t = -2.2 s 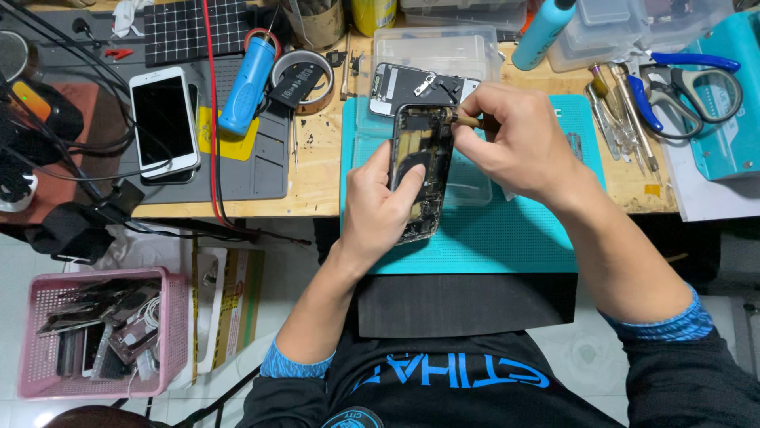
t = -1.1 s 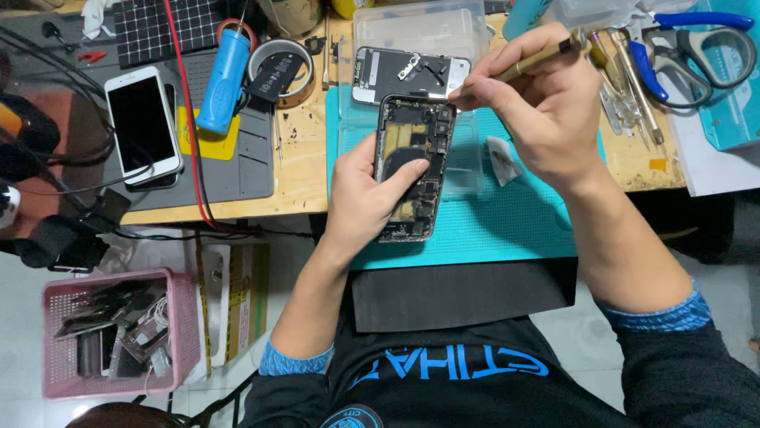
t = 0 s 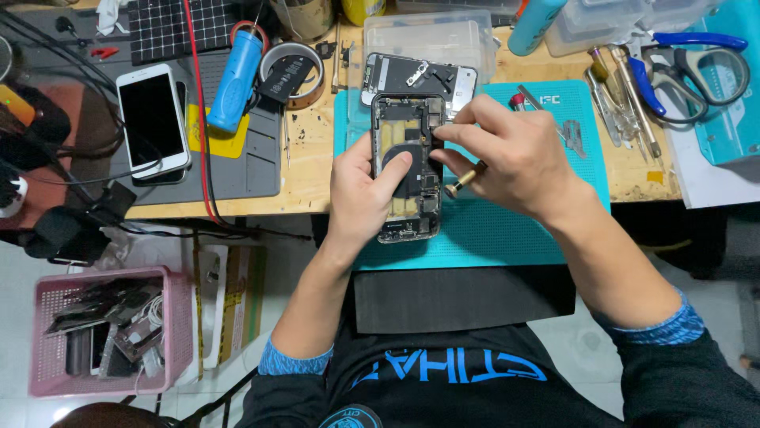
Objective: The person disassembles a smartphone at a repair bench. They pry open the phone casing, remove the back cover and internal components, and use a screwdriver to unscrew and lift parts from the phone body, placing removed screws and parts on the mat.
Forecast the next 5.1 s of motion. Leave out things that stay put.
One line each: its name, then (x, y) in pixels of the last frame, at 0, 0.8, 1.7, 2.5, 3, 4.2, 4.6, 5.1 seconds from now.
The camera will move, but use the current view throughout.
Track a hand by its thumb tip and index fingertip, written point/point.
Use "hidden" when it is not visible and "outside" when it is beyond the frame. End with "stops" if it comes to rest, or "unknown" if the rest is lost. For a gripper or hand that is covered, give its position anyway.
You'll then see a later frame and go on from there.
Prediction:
opened smartphone chassis: (407, 169) (360, 154) (334, 157) (425, 130) (421, 161) (402, 153) stops
brass precision screwdriver: (473, 174) (539, 45) (421, 73) (496, 119) (484, 126) (497, 113) (508, 107) (510, 106)
small black dual camera module: (435, 113) (477, 49) (390, 68) (383, 68) stops
left hand: (408, 156)/(412, 136) (358, 142)/(362, 119) (325, 145)/(329, 124) (417, 130)/(422, 110) (420, 155)/(422, 134) (412, 162)/(420, 144) (410, 160)/(416, 142) (405, 160)/(409, 139)
right hand: (437, 155)/(442, 134) (502, 40)/(497, 46) (401, 43)/(411, 51) (464, 132)/(468, 126) (458, 139)/(466, 144) (469, 125)/(460, 119) (484, 116)/(471, 116) (484, 122)/(471, 114)

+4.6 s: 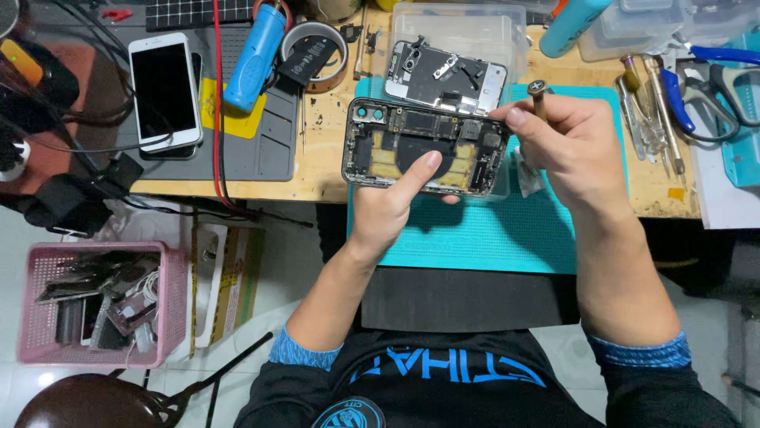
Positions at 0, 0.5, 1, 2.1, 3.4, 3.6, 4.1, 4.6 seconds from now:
opened smartphone chassis: (424, 147) (421, 147) (423, 149) (422, 149) (435, 145) (432, 144) (430, 148) (447, 143)
brass precision screwdriver: (540, 109) (542, 109) (528, 113) (515, 115) (570, 100) (604, 92) (540, 142) (540, 164)
left hand: (434, 157)/(441, 138) (428, 155)/(434, 134) (434, 156)/(438, 137) (432, 158)/(440, 140) (445, 152)/(453, 131) (441, 148)/(423, 82) (422, 107)/(463, 93) (478, 144)/(459, 95)
right hand: (514, 117)/(499, 116) (513, 123)/(500, 114) (480, 142)/(491, 108) (471, 133)/(472, 112) (577, 76)/(534, 84) (602, 61)/(569, 78) (525, 156)/(543, 146) (626, 126)/(630, 117)

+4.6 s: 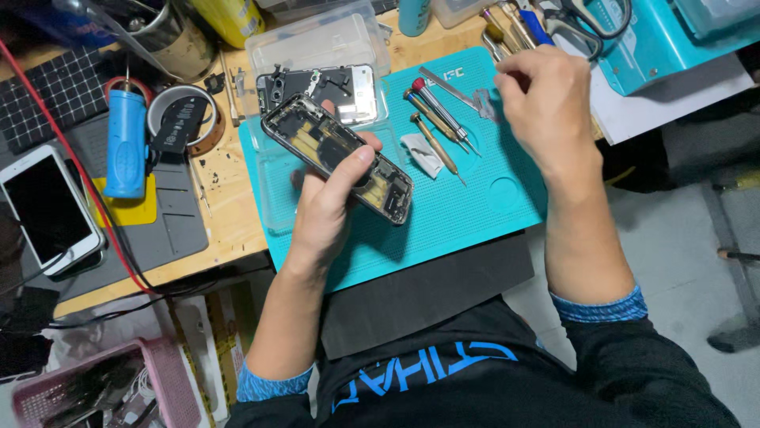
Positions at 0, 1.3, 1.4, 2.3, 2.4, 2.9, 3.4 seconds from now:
opened smartphone chassis: (337, 159) (322, 159) (324, 167) (337, 175) (338, 175) (333, 177) (330, 172)
curved metal tweezers: (495, 51) (408, 104) (380, 141) (355, 170) (356, 169) (349, 172) (349, 168)
left hand: (360, 152)/(334, 108) (370, 188)/(296, 114) (377, 195)/(302, 128) (381, 207)/(316, 137) (385, 206)/(318, 137) (383, 203)/(322, 142) (365, 208)/(300, 123)
right hand: (501, 79)/(502, 69) (413, 115)/(404, 98) (379, 150)/(368, 133) (356, 179)/(347, 163) (358, 180)/(348, 162) (357, 174)/(339, 165) (354, 175)/(340, 160)

